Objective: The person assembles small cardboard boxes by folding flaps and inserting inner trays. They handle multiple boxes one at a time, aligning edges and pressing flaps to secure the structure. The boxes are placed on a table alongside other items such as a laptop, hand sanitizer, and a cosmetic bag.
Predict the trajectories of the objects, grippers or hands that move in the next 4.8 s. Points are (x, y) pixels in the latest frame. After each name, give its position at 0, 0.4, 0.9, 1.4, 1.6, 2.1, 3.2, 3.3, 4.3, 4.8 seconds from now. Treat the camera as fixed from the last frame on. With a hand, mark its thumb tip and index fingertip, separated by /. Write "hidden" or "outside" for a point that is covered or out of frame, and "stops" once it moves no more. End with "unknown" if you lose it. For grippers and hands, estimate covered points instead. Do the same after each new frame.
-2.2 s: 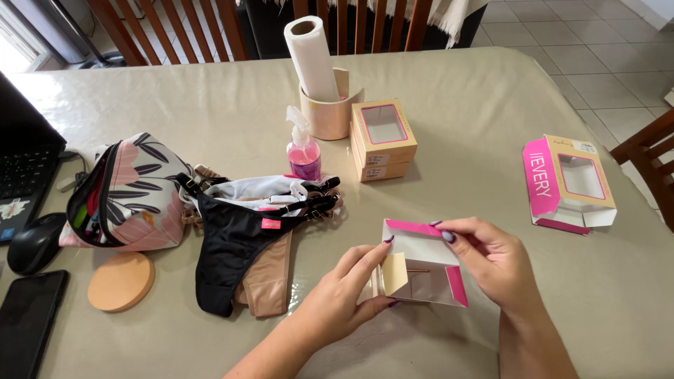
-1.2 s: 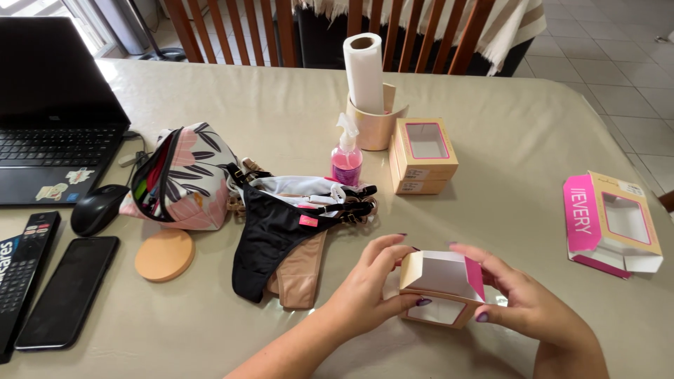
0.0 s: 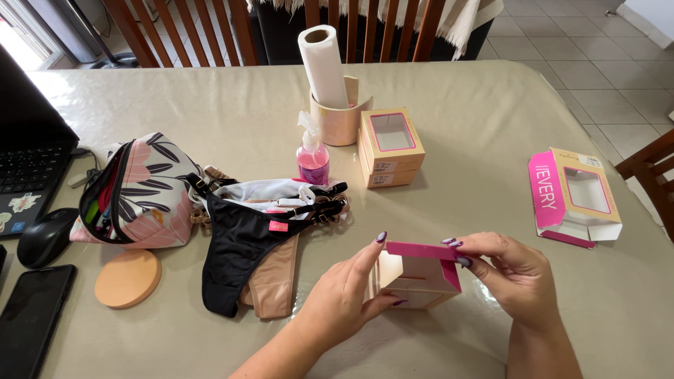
left hand: (396, 298)/(379, 244) (392, 292)/(383, 249) (384, 287)/(399, 267) (380, 284)/(377, 274) (382, 285)/(378, 267) (378, 280)/(392, 271) (376, 277)/(391, 266) (376, 276)/(391, 267) (378, 278)/(395, 265) (379, 276)/(395, 263)
right hand: (466, 261)/(461, 250) (470, 265)/(463, 253) (470, 260)/(460, 249) (464, 268)/(452, 265) (466, 273)/(452, 269) (453, 281)/(447, 279) (450, 283)/(444, 279) (451, 280)/(445, 281) (451, 281)/(434, 277) (424, 273)/(402, 257)

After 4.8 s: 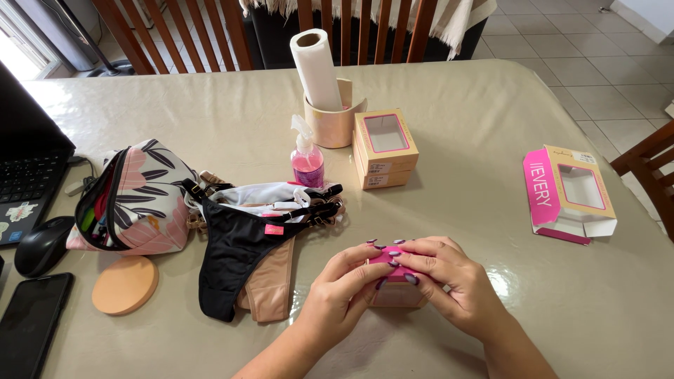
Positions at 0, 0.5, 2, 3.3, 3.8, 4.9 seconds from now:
left hand: (373, 279)/(389, 265) (385, 284)/(372, 242) (387, 286)/(374, 245) (381, 291)/(384, 261) (379, 288)/(390, 267) (381, 293)/(398, 280)
right hand: (418, 275)/(396, 259) (405, 288)/(389, 262) (412, 299)/(379, 271) (441, 278)/(416, 264) (439, 278)/(413, 267) (424, 283)/(421, 284)

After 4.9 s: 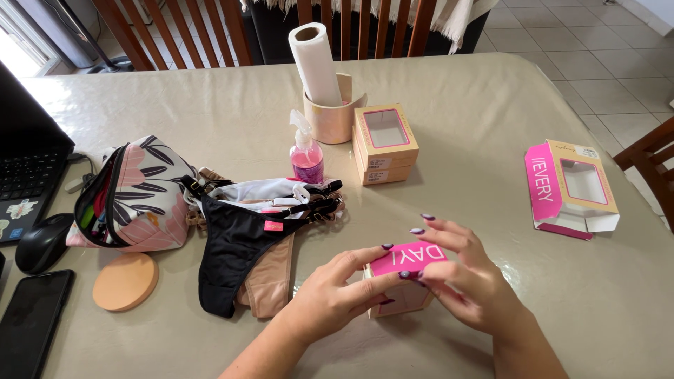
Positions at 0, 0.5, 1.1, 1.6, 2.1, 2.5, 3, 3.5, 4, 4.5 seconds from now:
left hand: (382, 289)/(399, 276) (389, 289)/(400, 271) (387, 292)/(401, 277) (379, 283)/(396, 267) (378, 283)/(401, 273) (378, 280)/(399, 272) (378, 281)/(408, 273) (385, 285)/(413, 275) stops
right hand: (426, 278)/(422, 279) (423, 276)/(413, 275) (425, 288)/(413, 287) (445, 256)/(428, 240) (441, 264)/(424, 248) (437, 264)/(420, 245) (430, 267)/(412, 238) (427, 260)/(413, 234) (426, 267)/(408, 242) (426, 268)/(408, 245)

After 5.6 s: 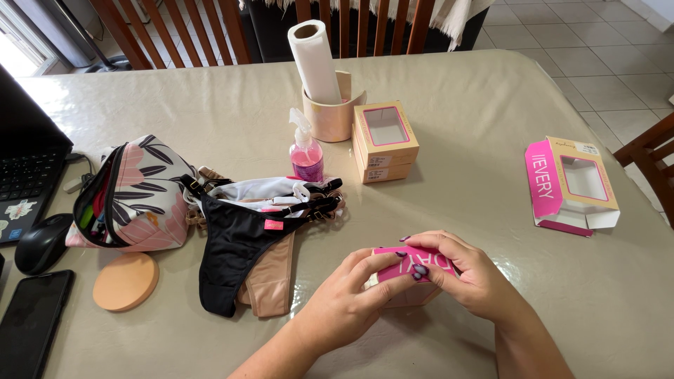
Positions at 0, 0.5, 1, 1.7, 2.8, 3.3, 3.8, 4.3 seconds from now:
pink and tan cardboard window box: (409, 276) (408, 276) (409, 272) (391, 217) (392, 116) stops
pink and tan cardboard window box: (571, 185) (571, 185) (571, 185) (571, 185) (571, 185) (567, 180) (565, 177) (566, 156)
left hand: (385, 283)/(416, 274) (386, 285)/(414, 275) (382, 288)/(387, 248) (348, 253)/(313, 212) (392, 282)/(392, 271) (392, 286)/(392, 277) (390, 286)/(394, 283) (386, 283)/(390, 280)
right hand: (428, 268)/(408, 244) (427, 268)/(408, 244) (434, 263)/(415, 228) (436, 245)/(432, 210) (522, 155)/(552, 136) (530, 183)/(589, 172) (517, 190)/(572, 175) (533, 181)/(593, 147)

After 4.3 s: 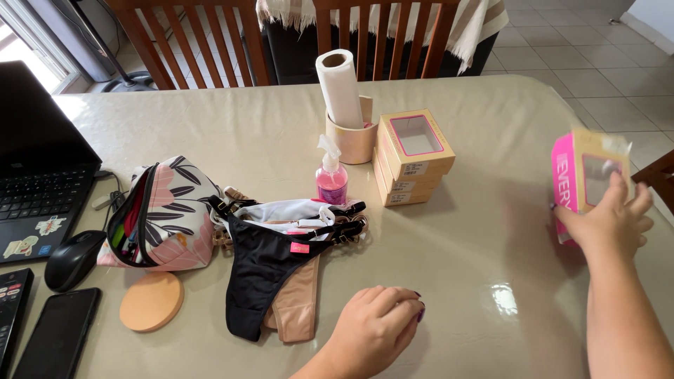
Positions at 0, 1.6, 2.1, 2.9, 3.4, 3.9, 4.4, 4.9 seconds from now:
pink and tan cardboard window box: (590, 184) (460, 288) (428, 303) (455, 299) stops
left hand: (416, 311)/(419, 308) (405, 343)/(391, 274) (401, 322)/(363, 256) (410, 327)/(418, 303) (409, 314)/(422, 299) (412, 318)/(422, 306) (414, 314)/(419, 302) (421, 315)/(423, 300)
right hand: (556, 208)/(617, 175) (460, 297)/(463, 315) (497, 336)/(417, 284) (493, 317)/(506, 292) (477, 310)/(471, 297) (477, 319)/(464, 298) (478, 319)/(477, 289) (478, 320)/(478, 289)

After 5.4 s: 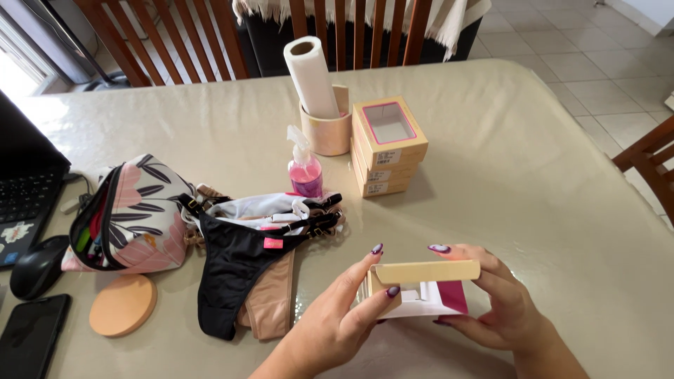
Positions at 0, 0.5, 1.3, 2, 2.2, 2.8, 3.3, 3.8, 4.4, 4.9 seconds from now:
left hand: (379, 303)/(389, 289) (380, 305)/(389, 286) (385, 309)/(390, 292) (378, 310)/(390, 294) (376, 306)/(385, 294) (379, 310)/(371, 280) (369, 301)/(378, 283) (374, 297)/(381, 285) (372, 300)/(378, 276) (370, 296)/(376, 271)
right hand: (443, 317)/(468, 274) (491, 315)/(508, 292) (481, 295)/(489, 281) (484, 308)/(487, 283) (485, 295)/(482, 290) (475, 297)/(471, 290) (476, 295)/(469, 286) (476, 288)/(475, 284) (476, 285)/(472, 281) (462, 287)/(465, 279)

